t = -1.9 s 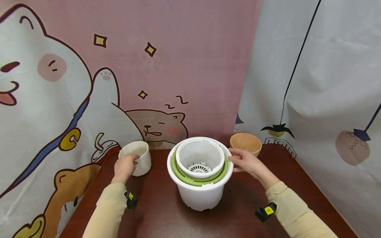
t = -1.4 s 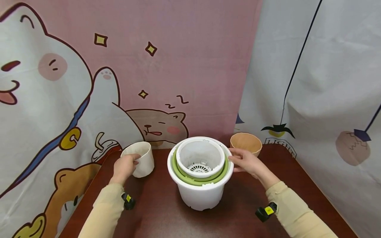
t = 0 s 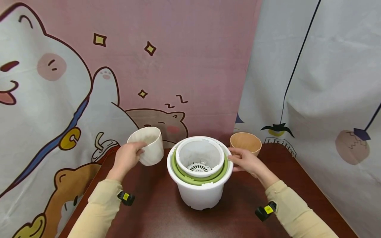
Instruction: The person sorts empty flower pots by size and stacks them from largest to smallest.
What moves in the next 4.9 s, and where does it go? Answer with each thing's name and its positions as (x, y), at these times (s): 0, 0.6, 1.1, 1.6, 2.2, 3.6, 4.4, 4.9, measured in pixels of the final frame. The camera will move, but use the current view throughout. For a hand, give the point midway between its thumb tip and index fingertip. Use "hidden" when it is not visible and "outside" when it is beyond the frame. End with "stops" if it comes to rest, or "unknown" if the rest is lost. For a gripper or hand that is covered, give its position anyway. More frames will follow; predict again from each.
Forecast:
small cream flower pot: (146, 145) (150, 137) (154, 130) (157, 125) (164, 121) (186, 127) (196, 137) (198, 143)
left hand: (149, 149) (151, 142) (153, 137) (156, 133) (162, 130) (180, 135) (190, 145) (194, 151)

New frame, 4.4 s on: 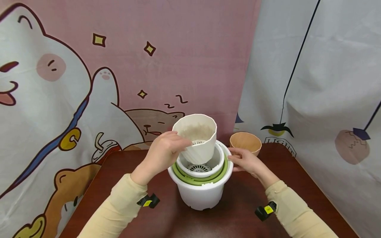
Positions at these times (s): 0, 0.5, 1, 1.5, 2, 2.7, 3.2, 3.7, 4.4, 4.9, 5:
small cream flower pot: (195, 138) (198, 143) (198, 147) (199, 150) (199, 151) (200, 153) stops
left hand: (190, 145) (194, 151) (195, 155) (196, 158) (195, 159) (196, 161) (197, 164) (197, 164) (198, 165) (192, 156) (191, 155)

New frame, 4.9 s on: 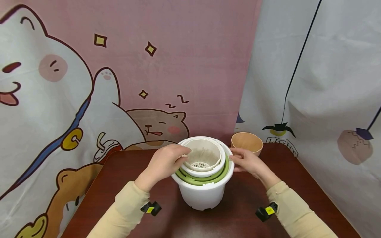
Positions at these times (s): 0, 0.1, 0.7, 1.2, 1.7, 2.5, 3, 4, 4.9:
left hand: (193, 156) (191, 154) (181, 147) (174, 147) (173, 148) (176, 152) stops
right hand: (232, 154) (232, 154) (232, 154) (232, 154) (232, 154) (232, 154) (232, 154) (239, 153) (252, 151)

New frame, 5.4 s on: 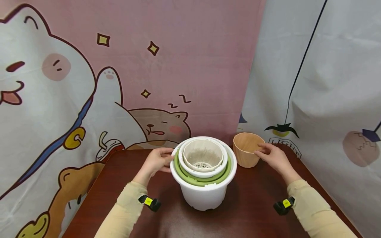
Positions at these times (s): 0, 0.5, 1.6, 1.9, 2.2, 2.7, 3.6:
right hand: (261, 149) (257, 147) (250, 153) (249, 154) (250, 153) (251, 154) (259, 155)

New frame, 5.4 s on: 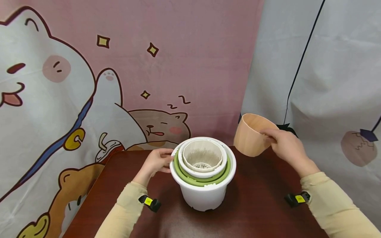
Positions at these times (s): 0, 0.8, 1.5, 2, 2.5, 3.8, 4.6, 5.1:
small peach flower pot: (254, 135) (245, 126) (229, 123) (219, 127) (211, 133) (205, 145) (203, 148) hidden
right hand: (270, 136) (262, 130) (249, 129) (241, 132) (234, 137) (223, 150) (220, 154) unknown

